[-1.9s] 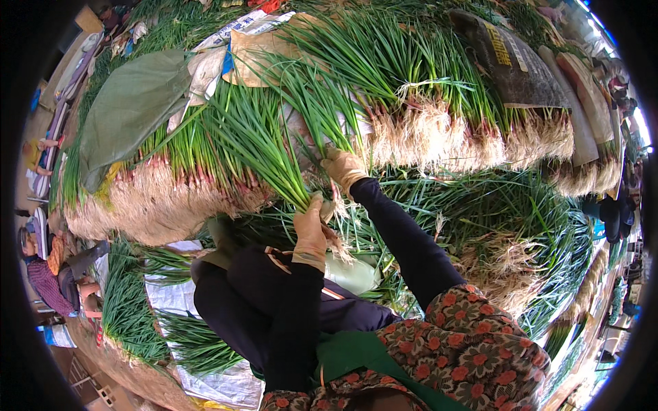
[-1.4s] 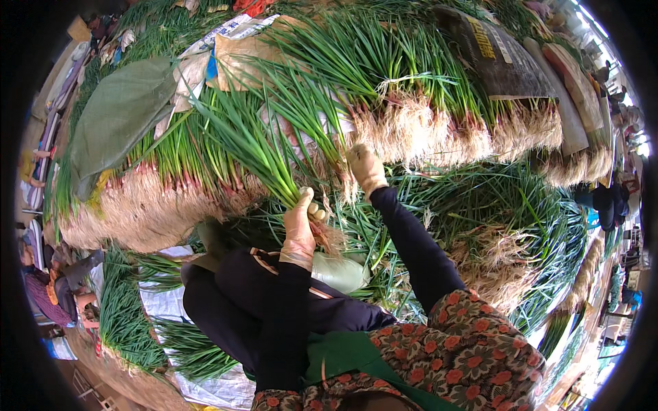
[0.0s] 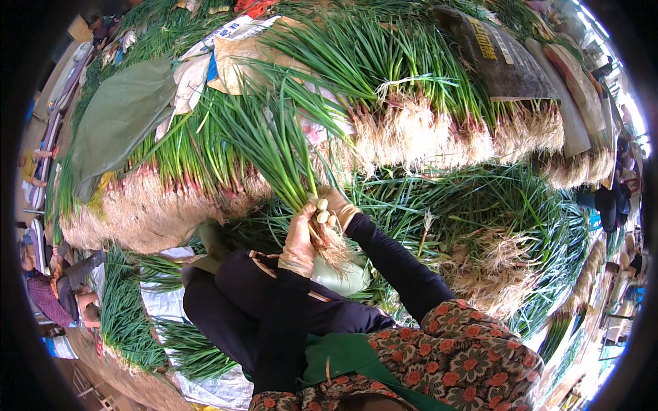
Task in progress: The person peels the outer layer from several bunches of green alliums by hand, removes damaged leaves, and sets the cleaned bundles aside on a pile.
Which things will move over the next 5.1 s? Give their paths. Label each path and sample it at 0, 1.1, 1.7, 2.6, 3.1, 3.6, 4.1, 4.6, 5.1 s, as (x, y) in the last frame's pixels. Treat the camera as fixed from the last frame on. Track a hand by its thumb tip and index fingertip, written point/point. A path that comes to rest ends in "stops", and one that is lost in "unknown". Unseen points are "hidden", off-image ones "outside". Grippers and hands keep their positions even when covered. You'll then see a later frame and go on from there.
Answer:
bunch of green alliums: (288, 173) (231, 200) (240, 198) (235, 199) (247, 203) (251, 207) (250, 204) (256, 206) (249, 213)
left hand: (273, 219)/(284, 219) (269, 210)/(274, 207) (278, 214)/(281, 217) (265, 211)/(274, 204) (284, 217)/(292, 214) (289, 221)/(290, 222) (279, 221)/(287, 217) (283, 222)/(291, 221) (290, 227)/(296, 229)
right hand: (274, 217)/(274, 216) (277, 172)/(280, 162) (280, 204)/(282, 198) (310, 202)/(304, 182) (308, 209)/(311, 202) (282, 190)/(282, 183) (315, 223)/(315, 218) (292, 196)/(293, 190) (298, 194)/(303, 185)

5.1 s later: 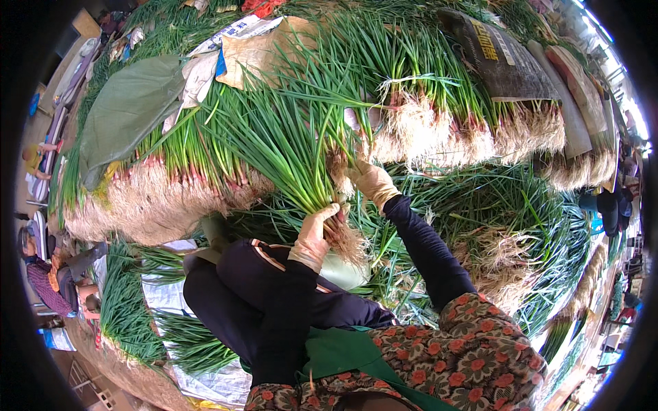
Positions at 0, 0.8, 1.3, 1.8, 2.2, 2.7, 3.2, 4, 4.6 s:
bunch of green alliums: (296, 180) (303, 173) (299, 176) (309, 174) (284, 172) (287, 170) (290, 171) (283, 175) (281, 168)
left hand: (336, 201)/(341, 204) (333, 197)/(339, 200) (331, 194)/(336, 197) (343, 196)/(347, 202) (312, 192)/(316, 196) (322, 188)/(331, 188) (321, 194)/(330, 188) (316, 194)/(322, 199) (306, 190)/(320, 184)
right hand: (348, 170)/(354, 163) (327, 171)/(333, 170) (379, 171)/(375, 165) (372, 190)/(372, 190) (338, 197)/(339, 193) (349, 193)/(348, 177) (334, 193)/(334, 187) (336, 195)/(331, 188) (356, 161)/(355, 158)

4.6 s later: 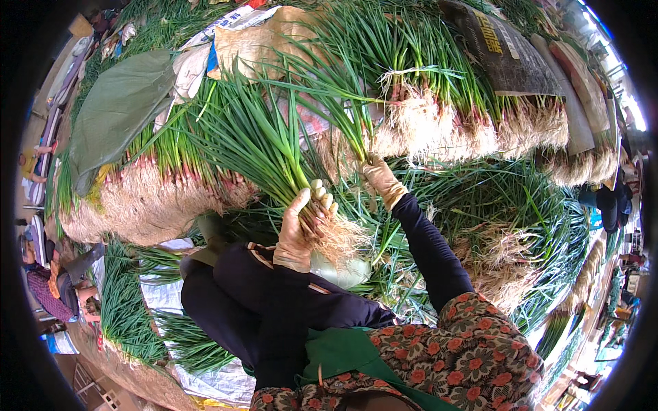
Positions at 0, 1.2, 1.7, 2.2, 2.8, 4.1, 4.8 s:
bunch of green alliums: (276, 167) (292, 164) (281, 165) (287, 176) (295, 164) (283, 164) (305, 156)
single green allium stalk: hidden hidden (352, 93) (352, 93) (352, 93) (352, 93) (369, 90)
left hand: (302, 191)/(316, 184) (307, 189)/(326, 188) (317, 186)/(328, 179) (330, 193)/(336, 197) (321, 191)/(334, 185) (319, 190)/(329, 184) (322, 187)/(337, 184)
right hand: (353, 157)/(351, 154) (359, 185)/(352, 180) (357, 165)/(361, 162) (333, 177)/(330, 173) (342, 187)/(337, 186) (368, 138)/(370, 133) (384, 109)/(387, 107)

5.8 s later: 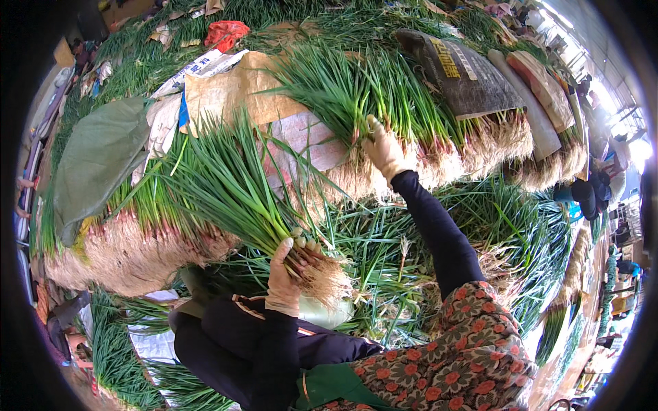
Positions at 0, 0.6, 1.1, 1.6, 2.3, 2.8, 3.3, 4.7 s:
bunch of green alliums: (257, 212) (245, 224) (249, 220) (247, 220) (258, 218) (249, 229) (245, 219) (264, 224)
left hand: (288, 238)/(299, 233) (281, 244)/(294, 238) (276, 246)/(294, 238) (274, 242)/(289, 231) (282, 237)/(297, 227) (285, 249)/(298, 243) (275, 246)/(289, 238) (293, 243)/(306, 247)
right hand: (367, 135)/(371, 115) (301, 228)/(302, 217) (336, 159)/(341, 159) (335, 168)/(334, 165) (350, 232)/(349, 227) (283, 208)/(281, 206) (345, 155)/(349, 143) (301, 224)/(300, 231)

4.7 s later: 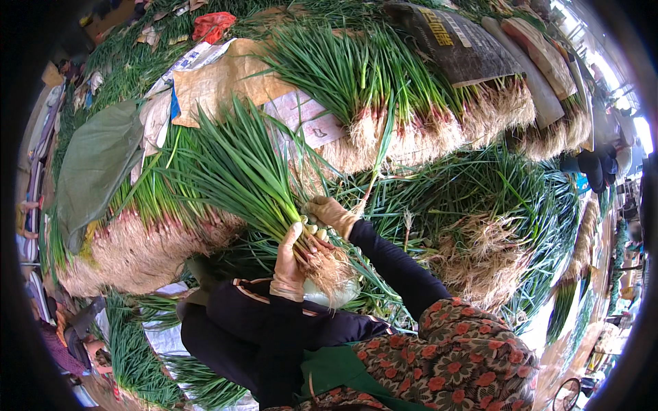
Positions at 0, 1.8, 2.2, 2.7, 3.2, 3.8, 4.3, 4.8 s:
bunch of green alliums: (265, 201) (238, 205) (227, 198) (237, 200) (236, 204) (252, 195) stops
handful of leafy green alliums: (324, 87) (306, 92) (300, 81) (265, 122) stops
left hand: (296, 219)/(309, 222) (280, 219)/(300, 203) (243, 225)/(271, 207) (263, 220)/(282, 205) (263, 216)/(283, 203) (280, 213)/(297, 203) (279, 219)/(293, 210) (272, 216)/(293, 204)
right hand: (305, 199)/(305, 206) (369, 115)/(395, 100) (326, 132)/(318, 115) (338, 227)/(334, 224) (316, 152)/(318, 144) (297, 188)/(297, 188) (302, 208)/(305, 204) (314, 160)/(320, 157)

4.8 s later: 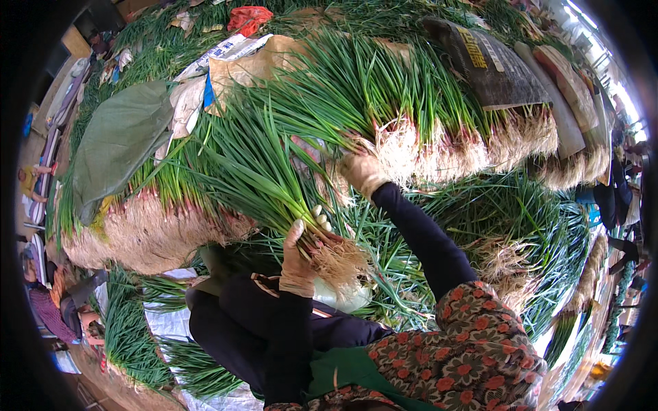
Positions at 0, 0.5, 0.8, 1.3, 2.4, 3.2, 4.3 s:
left hand: (296, 216)/(317, 207) (297, 217)/(316, 209) (297, 217)/(316, 211) (302, 216)/(321, 209) (278, 226)/(303, 219) (296, 221)/(315, 215) (291, 220)/(315, 212)
right hand: (340, 165)/(346, 163) (336, 200)/(329, 181) (350, 165)/(355, 155) (346, 232)/(336, 219) (306, 192)/(302, 196) (330, 226)/(328, 223) (328, 180)/(336, 174)

